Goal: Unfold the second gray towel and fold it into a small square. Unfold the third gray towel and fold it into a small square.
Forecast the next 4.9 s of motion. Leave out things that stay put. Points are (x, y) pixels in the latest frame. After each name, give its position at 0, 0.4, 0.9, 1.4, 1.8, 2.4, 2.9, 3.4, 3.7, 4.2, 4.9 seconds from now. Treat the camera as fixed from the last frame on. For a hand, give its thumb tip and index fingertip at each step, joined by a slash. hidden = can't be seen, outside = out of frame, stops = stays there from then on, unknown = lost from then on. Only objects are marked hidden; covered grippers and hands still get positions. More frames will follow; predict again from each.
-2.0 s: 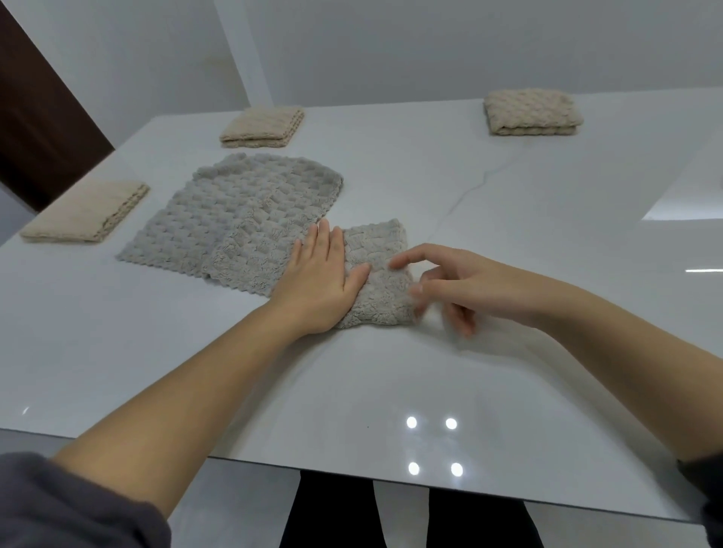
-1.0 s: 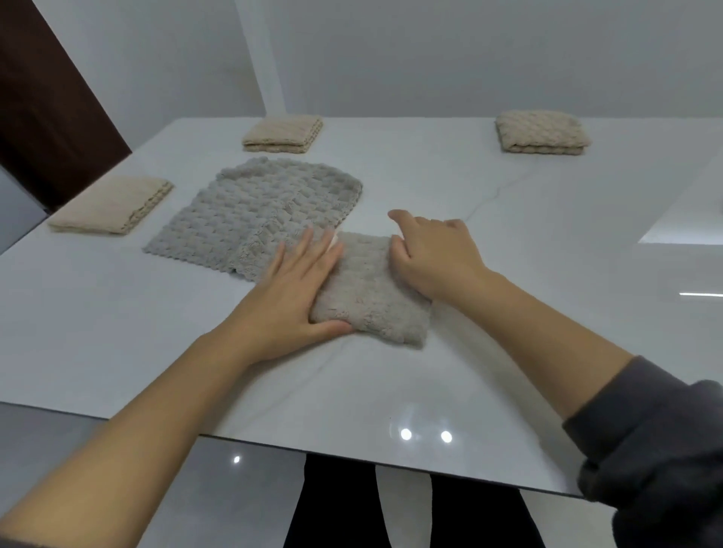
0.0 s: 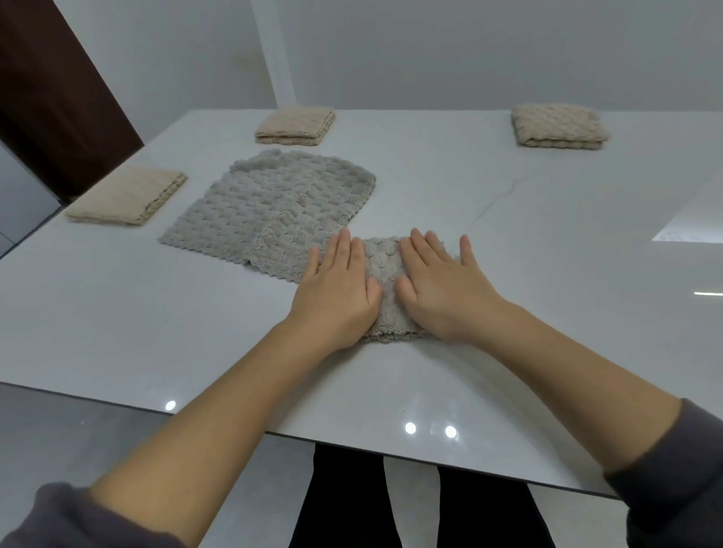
gray textured towel: (384, 288) (388, 288) (380, 304) (379, 302) (382, 306) (261, 332) (170, 326) (157, 330) (157, 323) stops
gray textured towel: (275, 211) (275, 211) (275, 211) (275, 211) (275, 211) (275, 211) (269, 207) (329, 228) (375, 242) (397, 280) (414, 284)
left hand: (368, 271)/(354, 231) (376, 281)/(367, 239) (311, 281)/(307, 223) (379, 299)/(354, 254) (376, 272)/(352, 242) (237, 302)/(227, 295) (147, 293)/(125, 265) (221, 273)/(195, 234) (346, 238)/(334, 250) (379, 252)/(373, 259) (403, 253)/(390, 216)
right hand: (401, 271)/(406, 230) (400, 282)/(403, 239) (415, 243)/(415, 232) (388, 284)/(388, 244) (391, 282)/(390, 241) (329, 283)/(329, 243) (291, 251)/(286, 246) (408, 264)/(406, 270) (443, 241)/(472, 268) (451, 235)/(474, 258) (465, 198)/(465, 193)

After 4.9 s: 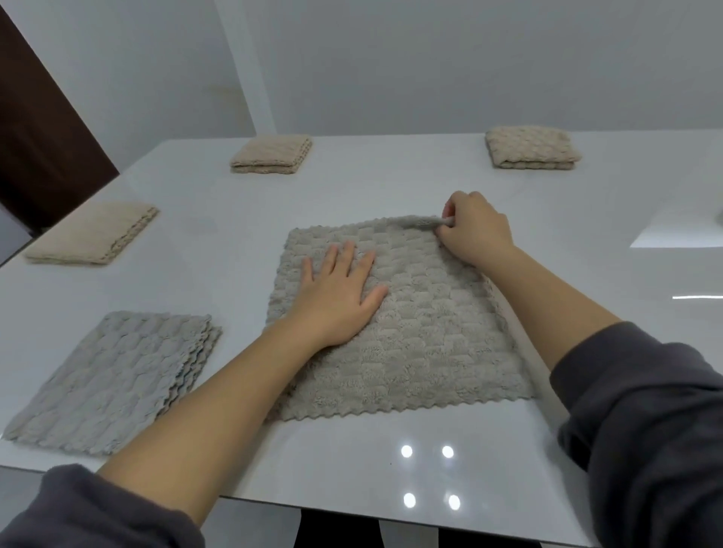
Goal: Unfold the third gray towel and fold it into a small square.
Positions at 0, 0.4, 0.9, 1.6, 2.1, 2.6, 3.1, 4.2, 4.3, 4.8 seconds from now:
gray textured towel: (398, 314) (402, 307) (395, 298) (392, 306) (391, 295) (391, 278) (391, 250) (393, 251) (392, 247) (398, 236)
left hand: (384, 284)/(370, 245) (373, 247)/(363, 216) (361, 251)/(348, 219) (357, 382)/(346, 369) (300, 366)/(316, 357) (283, 293)/(278, 309) (299, 213)/(295, 223) (315, 223)/(312, 223) (311, 219)/(309, 218) (302, 202)/(296, 207)
right hand: (444, 224)/(444, 219) (411, 243)/(417, 209) (406, 252)/(413, 220) (427, 397)/(437, 367) (488, 355)/(462, 337) (488, 274)/(489, 278) (462, 209)/(467, 218) (458, 221)/(468, 218) (461, 215)/(475, 210) (473, 191)/(489, 191)

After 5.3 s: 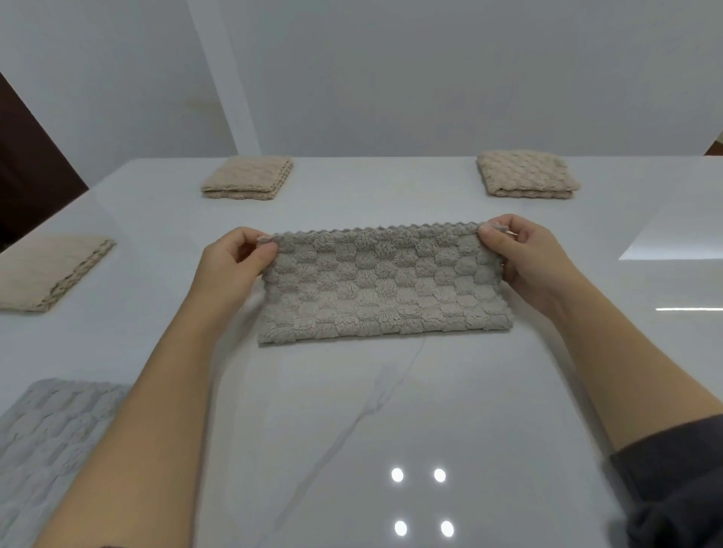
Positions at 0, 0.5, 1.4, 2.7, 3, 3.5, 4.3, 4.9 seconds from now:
gray textured towel: (384, 284) (381, 312) (382, 308) (369, 304) (368, 307) (374, 306) (381, 305) (363, 307)
left hand: (271, 246)/(272, 245) (276, 262)/(271, 271) (328, 293)/(306, 260) (294, 299)/(279, 266) (294, 298)/(278, 266) (296, 298)/(276, 265) (354, 274)/(344, 253) (305, 288)/(288, 261)
right hand: (479, 229)/(481, 234) (462, 253)/(480, 261) (454, 256)/(469, 249) (341, 282)/(355, 264) (382, 284)/(395, 263) (425, 285)/(448, 252) (427, 286)/(448, 253) (389, 268)/(406, 227)

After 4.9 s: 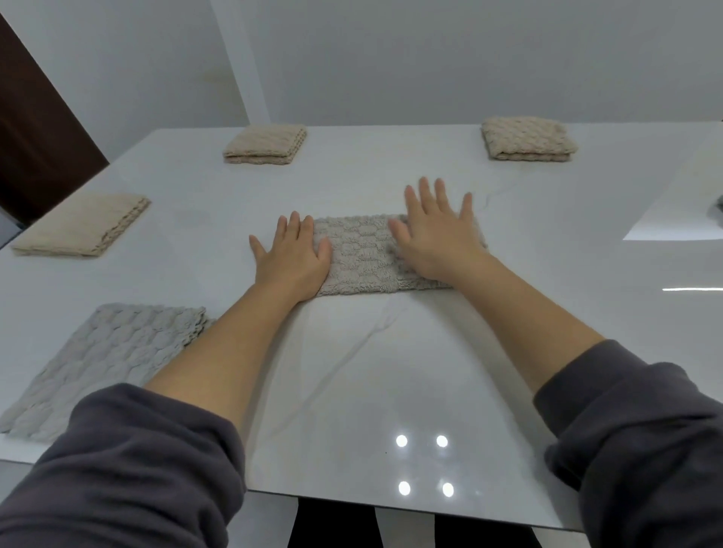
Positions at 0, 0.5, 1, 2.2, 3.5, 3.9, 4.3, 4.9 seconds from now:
gray textured towel: (373, 254) (378, 254) (385, 253) (384, 253) (356, 255) (400, 255) (414, 258) (413, 260)
left hand: (321, 236)/(305, 215) (315, 240)/(298, 217) (330, 224)/(318, 186) (300, 247)/(274, 229) (291, 205)/(290, 220) (365, 194)/(370, 195) (418, 233)/(404, 204) (379, 212)/(372, 191)
right hand: (396, 216)/(412, 182) (382, 241)/(391, 212) (435, 225)/(444, 190) (467, 243)/(483, 219) (366, 246)/(370, 225) (451, 193)/(391, 225) (449, 197)/(403, 226) (446, 233)/(450, 224)

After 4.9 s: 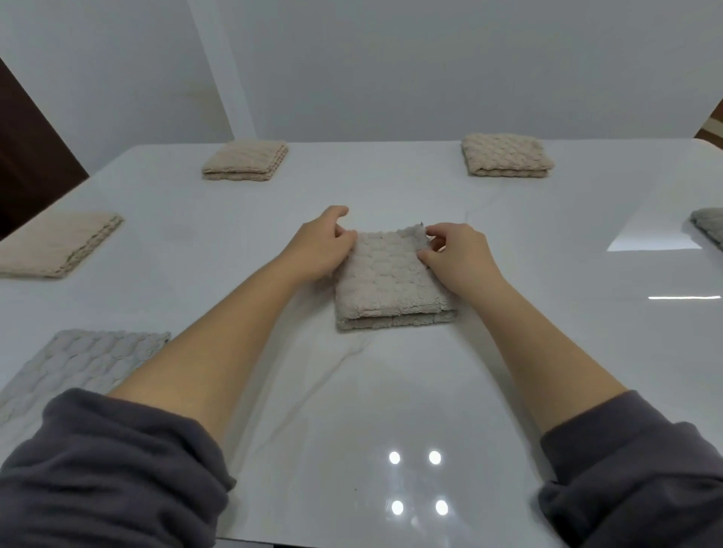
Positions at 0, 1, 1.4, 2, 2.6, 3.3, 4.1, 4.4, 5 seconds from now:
gray textured towel: (391, 278) (372, 300) (361, 303) (370, 299) (365, 299) (367, 299) (371, 300) (364, 302) (355, 321)
left hand: (354, 230)/(349, 209) (331, 307)/(314, 305) (314, 312)/(303, 317) (367, 278)/(350, 244) (364, 276)/(353, 247) (368, 278)/(354, 246) (351, 267)/(335, 231) (352, 293)/(339, 255) (327, 286)/(324, 241)
right hand: (424, 251)/(428, 241) (353, 253)/(358, 262) (346, 253)/(350, 254) (424, 262)/(416, 259) (390, 310)/(367, 271) (404, 310)/(386, 295) (406, 261)/(397, 235) (376, 293)/(381, 255) (376, 286)/(388, 253)

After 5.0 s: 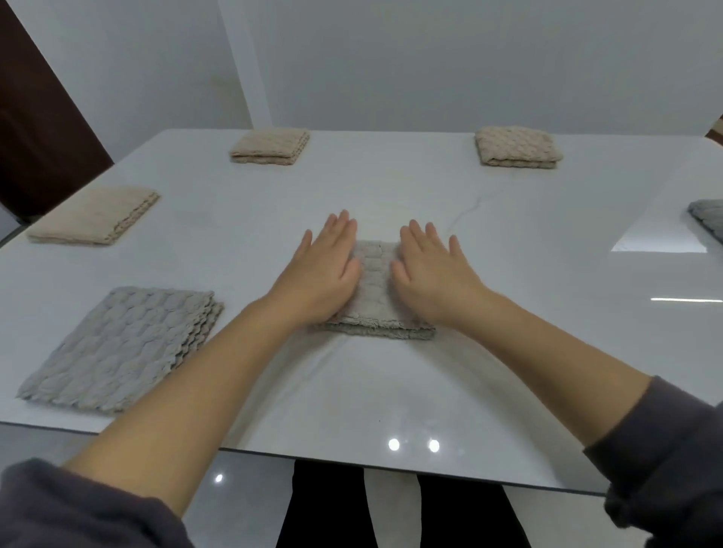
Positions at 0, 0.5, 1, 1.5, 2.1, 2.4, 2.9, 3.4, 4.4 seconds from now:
gray textured towel: (376, 288) (377, 289) (379, 291) (382, 293) (379, 295) (379, 293) (373, 294) (375, 307) (384, 346)
left hand: (353, 255)/(350, 215) (366, 276)/(357, 240) (359, 328)/(347, 240) (368, 274)/(352, 235) (373, 285)/(353, 246) (372, 280)/(347, 241) (361, 277)/(345, 237) (345, 320)/(318, 233) (369, 339)/(326, 267)
right hand: (397, 256)/(407, 229) (385, 281)/(399, 246) (410, 248)/(408, 222) (395, 268)/(397, 231) (392, 275)/(396, 241) (390, 269)/(395, 235) (381, 272)/(380, 233) (422, 239)/(415, 252) (396, 265)/(402, 259)

